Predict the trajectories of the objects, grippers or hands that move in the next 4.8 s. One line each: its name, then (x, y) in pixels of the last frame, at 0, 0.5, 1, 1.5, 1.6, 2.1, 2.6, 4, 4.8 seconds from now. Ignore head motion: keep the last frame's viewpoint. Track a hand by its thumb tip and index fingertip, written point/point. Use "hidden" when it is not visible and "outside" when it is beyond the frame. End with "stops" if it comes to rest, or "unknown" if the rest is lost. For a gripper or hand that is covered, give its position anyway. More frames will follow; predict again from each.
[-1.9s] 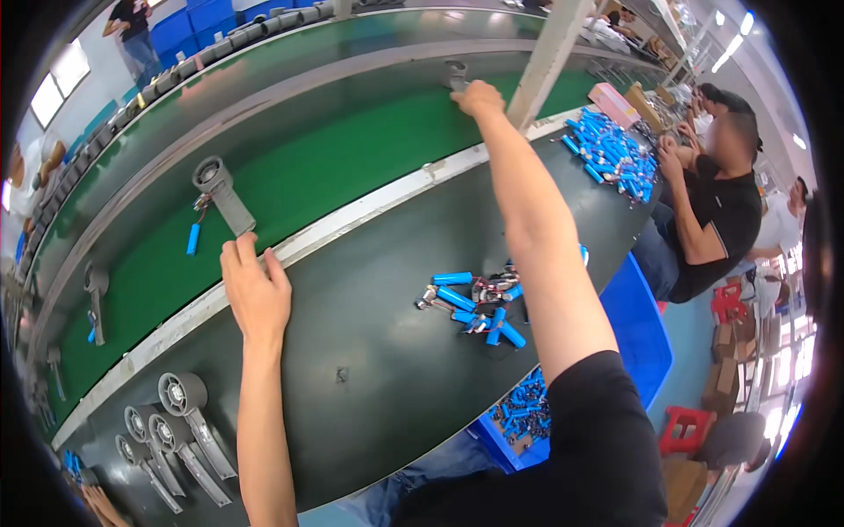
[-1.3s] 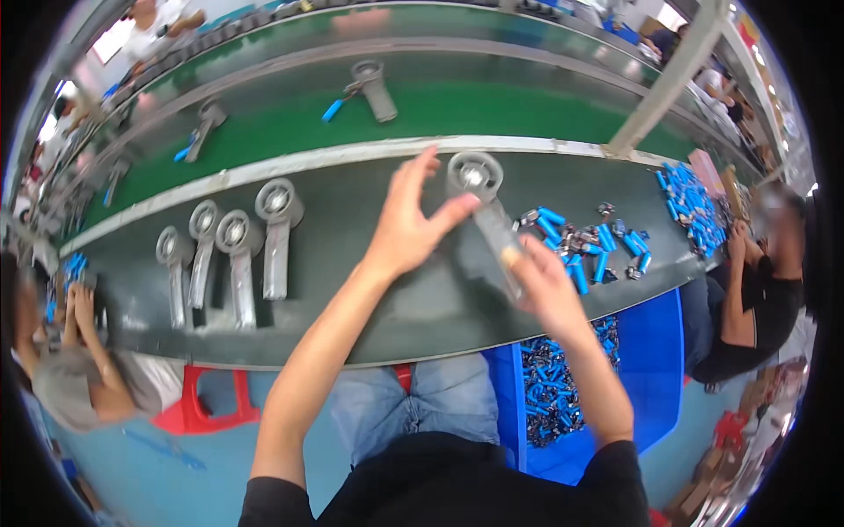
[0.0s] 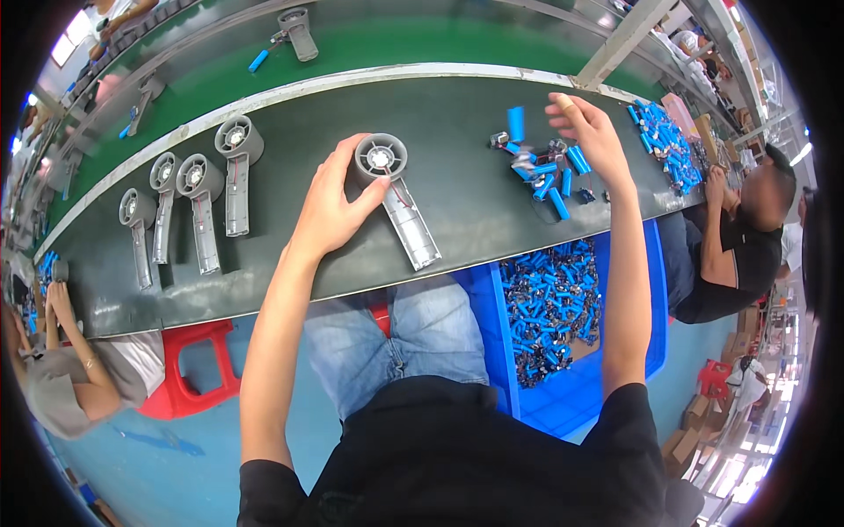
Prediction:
gray handheld fan housing: (397, 198) (396, 200) (397, 198) (386, 219) stops
blue battery with wired circuit board: hidden hidden (542, 168) (440, 214) (409, 208) (349, 236) (381, 241) (373, 234) (374, 248)
left hand: (386, 184)/(372, 141) (386, 185)/(372, 143) (386, 184)/(370, 143) (430, 204)/(427, 146) (425, 215)/(429, 168) (350, 217)/(356, 193) (369, 209)/(378, 193) (362, 199)/(369, 186) (370, 226)/(371, 200)
right hand: (565, 100)/(554, 97) (524, 176)/(537, 160) (560, 175)/(560, 154) (490, 179)/(487, 145) (460, 187)/(450, 163) (416, 224)/(411, 207) (390, 204)/(387, 194) (388, 206)/(387, 198) (385, 199)/(384, 196)

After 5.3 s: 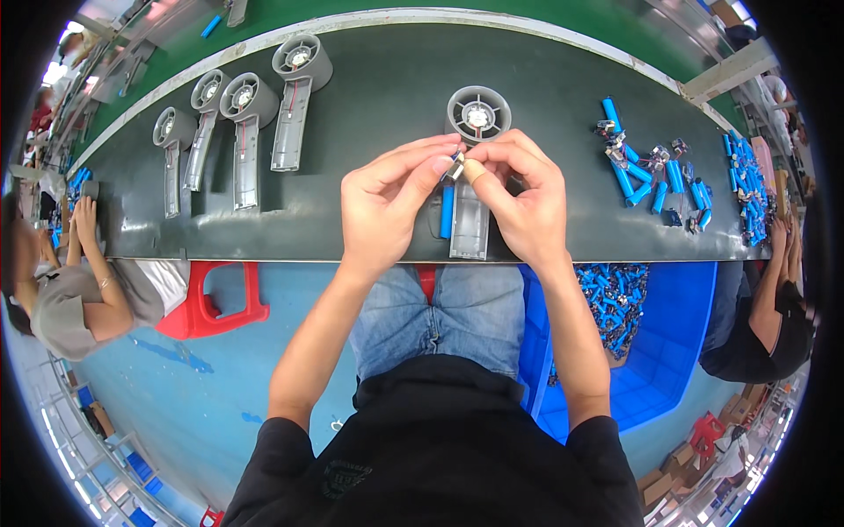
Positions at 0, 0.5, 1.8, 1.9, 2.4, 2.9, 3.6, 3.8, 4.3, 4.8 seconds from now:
gray handheld fan housing: (472, 187) (472, 187) (472, 187) (472, 187) (476, 167) outside outside stops
blue battery with wired circuit board: (447, 204) (450, 208) (453, 215) (452, 215) (449, 212) outside outside stops
gray handheld fan housing: (295, 99) (295, 99) (295, 99) (295, 99) (295, 99) (295, 99) (291, 112) (292, 109) (439, 178) (451, 176)
blue battery with wired circuit board: hidden hidden hidden hidden hidden hidden hidden (616, 170) (639, 152) (623, 147)
left hand: (441, 166)/(452, 142) (441, 172)/(455, 144) (441, 179)/(458, 153) (441, 182)/(459, 156) (443, 170)/(464, 144) outside (312, 91)/(316, 36) (305, 84)/(321, 37) (457, 136)/(464, 97) (470, 141)/(480, 96)
right hand: (469, 172)/(468, 160) (471, 163)/(473, 153) (471, 168)/(476, 157) (471, 169)/(475, 158) (490, 184)/(501, 179) outside (599, 128)/(618, 107) (605, 172)/(620, 147) (648, 133)/(650, 104) (639, 120)/(638, 106)

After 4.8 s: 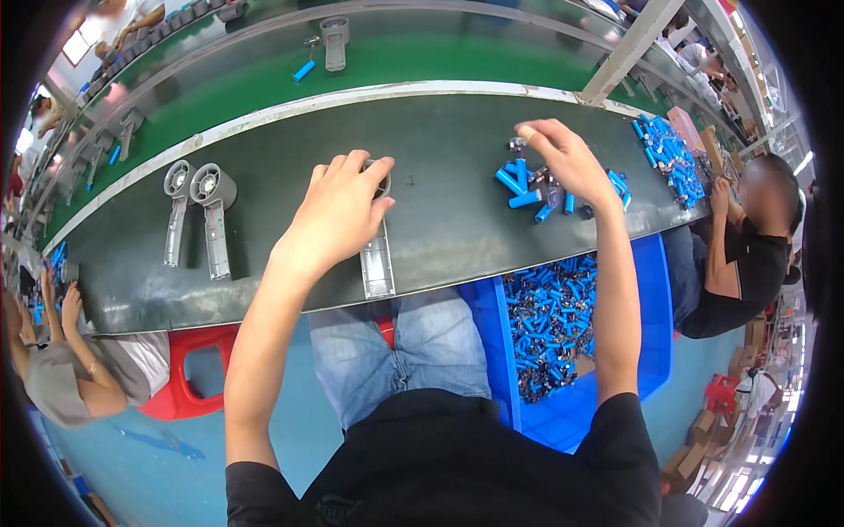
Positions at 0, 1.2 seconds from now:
blue battery with wired circuit board: (521, 169) (466, 212)
left hand: (383, 201)/(385, 162) (427, 190)/(429, 144)
right hand: (528, 140)/(528, 128) (515, 158)/(518, 138)

